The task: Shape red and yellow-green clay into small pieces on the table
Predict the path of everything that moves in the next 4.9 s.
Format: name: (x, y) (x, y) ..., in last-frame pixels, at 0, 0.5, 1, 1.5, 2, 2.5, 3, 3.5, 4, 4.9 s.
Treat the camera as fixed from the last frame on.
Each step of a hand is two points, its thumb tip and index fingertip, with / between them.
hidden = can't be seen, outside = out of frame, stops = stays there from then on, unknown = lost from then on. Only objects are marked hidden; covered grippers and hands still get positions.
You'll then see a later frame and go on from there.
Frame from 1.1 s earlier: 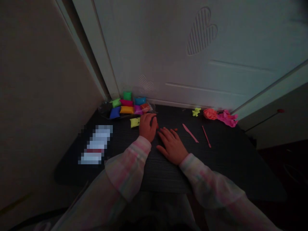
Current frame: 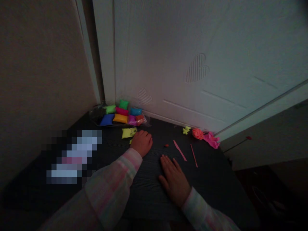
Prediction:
left hand: (151, 138)/(150, 139) (152, 142)/(156, 133) (151, 141)/(154, 135) (151, 141)/(154, 135) (152, 141)/(154, 136) (151, 141)/(154, 136) (152, 141)/(154, 135) (152, 141)/(153, 138) stops
right hand: (159, 175)/(158, 157) (161, 175)/(160, 159) (158, 179)/(155, 162) (161, 176)/(156, 161) (158, 163)/(157, 148) (147, 169)/(150, 150) (151, 161)/(155, 144) (152, 159)/(157, 143) (152, 160)/(156, 143) (148, 165)/(152, 147)

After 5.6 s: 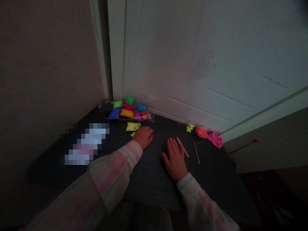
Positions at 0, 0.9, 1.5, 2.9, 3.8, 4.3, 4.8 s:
left hand: (152, 136)/(154, 133) (153, 138)/(154, 133) (154, 138)/(155, 134) (153, 137)/(154, 134) (134, 134)/(136, 131) (136, 136)/(134, 138) (136, 136)/(135, 132)
right hand: (162, 154)/(166, 141) (153, 154)/(159, 141) (159, 156)/(164, 143) (162, 155)/(167, 142) (163, 151)/(168, 141) (178, 147)/(175, 140) (178, 147)/(176, 140)

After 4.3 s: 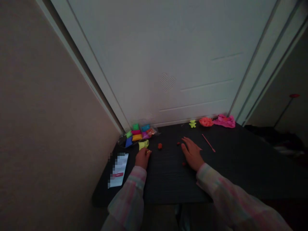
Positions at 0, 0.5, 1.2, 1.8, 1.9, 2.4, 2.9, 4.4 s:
right hand: (183, 145)/(181, 140) (182, 145)/(180, 140) (164, 170)/(161, 157) (162, 167)/(161, 152) (166, 162)/(167, 148) (169, 164)/(168, 150) (169, 168)/(167, 153) (170, 177)/(164, 161)

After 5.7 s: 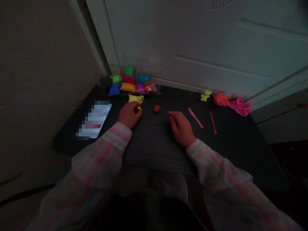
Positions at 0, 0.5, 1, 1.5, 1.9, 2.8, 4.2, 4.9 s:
right hand: (171, 119)/(166, 114) (180, 114)/(175, 112) (171, 121)/(167, 118) (169, 121)/(168, 116) (171, 121)/(169, 116) (181, 115)/(177, 112) (181, 115)/(177, 113) (183, 117)/(179, 114)

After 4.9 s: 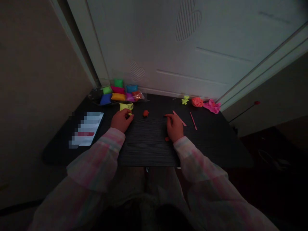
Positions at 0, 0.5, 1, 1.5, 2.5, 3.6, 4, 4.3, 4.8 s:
right hand: (169, 118)/(165, 116) (167, 123)/(164, 118) (168, 122)/(165, 117) (169, 119)/(166, 116) (169, 119)/(167, 116) (167, 121)/(164, 118) (168, 122)/(165, 119) (170, 125)/(166, 120) (172, 125)/(168, 121)

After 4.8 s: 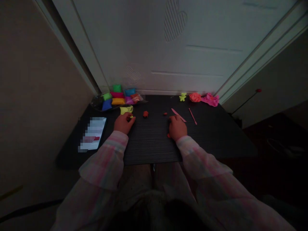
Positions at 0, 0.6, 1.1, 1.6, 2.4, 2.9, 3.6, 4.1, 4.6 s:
right hand: (172, 122)/(168, 119) (172, 139)/(168, 134) (170, 138)/(168, 133) (169, 138)/(168, 132) (169, 137)/(169, 133) (171, 137)/(170, 132) (169, 135)/(169, 132) stops

